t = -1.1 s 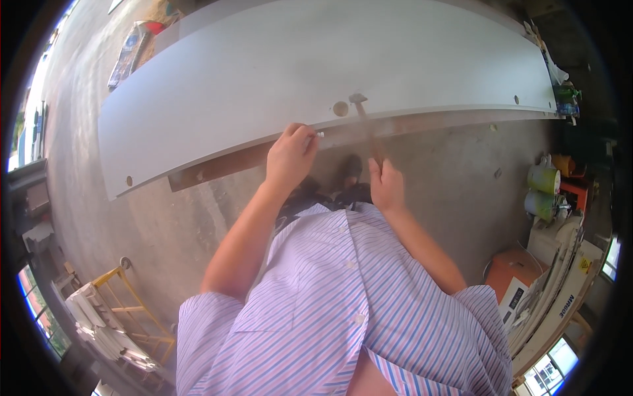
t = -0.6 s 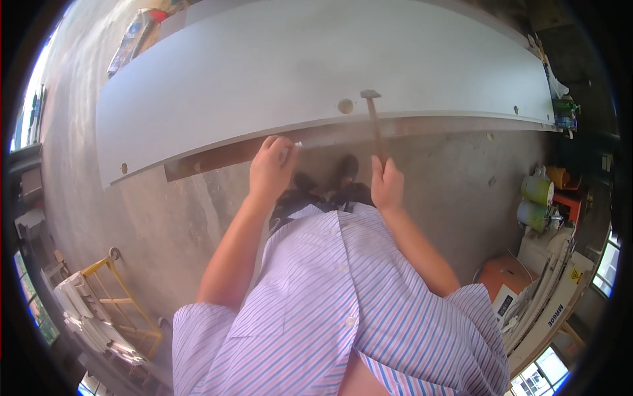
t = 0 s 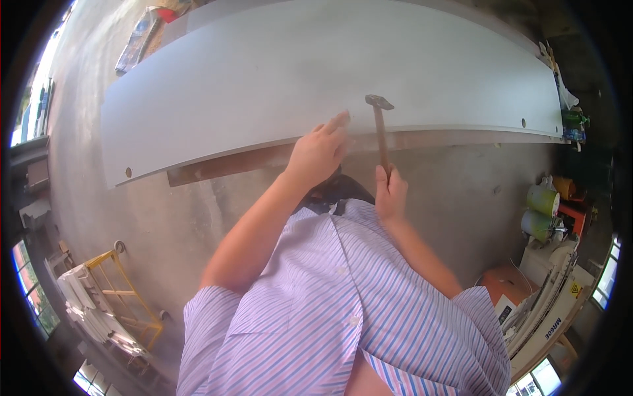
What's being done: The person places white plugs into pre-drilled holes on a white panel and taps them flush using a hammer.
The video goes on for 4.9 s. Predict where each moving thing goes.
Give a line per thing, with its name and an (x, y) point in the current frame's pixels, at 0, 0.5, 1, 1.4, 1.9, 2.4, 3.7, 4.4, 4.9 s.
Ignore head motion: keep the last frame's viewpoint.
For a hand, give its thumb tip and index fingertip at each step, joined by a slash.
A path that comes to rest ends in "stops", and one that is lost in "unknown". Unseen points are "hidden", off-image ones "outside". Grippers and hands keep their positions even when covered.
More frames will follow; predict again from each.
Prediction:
wooden-handled hammer: (381, 134) (356, 116) (200, 143) (180, 166) (170, 174) (162, 179) (173, 176) (159, 178) (152, 173)
small white plug: (285, 157) (261, 159) (118, 177) (126, 173) stops
left hand: (342, 144)/(339, 140) (274, 166)/(270, 163) (132, 174)/(133, 174) (143, 169)/(143, 169) (147, 171)/(145, 168) (148, 171)/(147, 169) (132, 179)/(132, 177) (138, 173)/(137, 172) (138, 174)/(137, 172)
right hand: (379, 168)/(380, 176) (356, 153)/(355, 163) (207, 178)/(212, 189) (182, 198)/(187, 209) (170, 206)/(180, 209) (165, 206)/(174, 208) (170, 206)/(181, 199) (160, 206)/(171, 204) (152, 205)/(163, 205)

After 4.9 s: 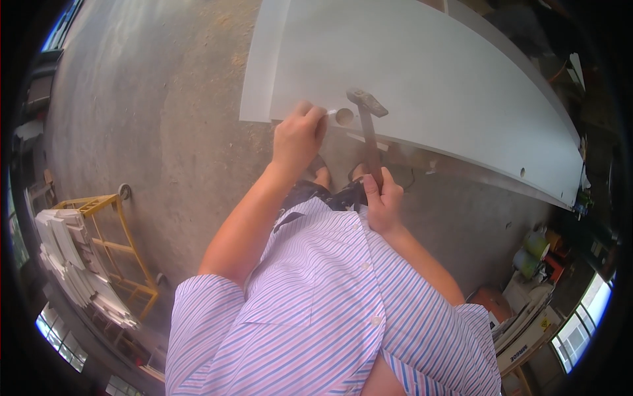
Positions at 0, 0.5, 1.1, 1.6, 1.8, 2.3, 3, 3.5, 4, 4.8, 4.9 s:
wooden-handled hammer: (369, 133) (350, 145) (357, 142) (351, 143) (351, 138) (390, 149) (341, 133) (328, 138) (329, 136) (355, 138) (358, 137)
small white plug: hidden (322, 115) (281, 140) (285, 135) (289, 131) hidden hidden (255, 211) (255, 202) (254, 197) (255, 193)
left hand: (324, 118)/(322, 116) (318, 121)/(315, 119) (278, 143)/(274, 142) (282, 139)/(279, 138) (286, 137)/(283, 135) (327, 142)/(325, 136) (302, 149)/(298, 145) (256, 211)/(252, 212) (255, 203)/(252, 205) (253, 197)/(249, 199) (253, 195)/(250, 197)
right hand: (364, 176)/(366, 178) (358, 178)/(365, 176) (360, 175)/(365, 174) (357, 176)/(361, 177) (356, 175)/(360, 178) (383, 187)/(386, 192) (356, 168)/(362, 177) (340, 170)/(349, 177) (339, 167)/(349, 175) (355, 173)/(360, 179) (357, 174)/(360, 179)

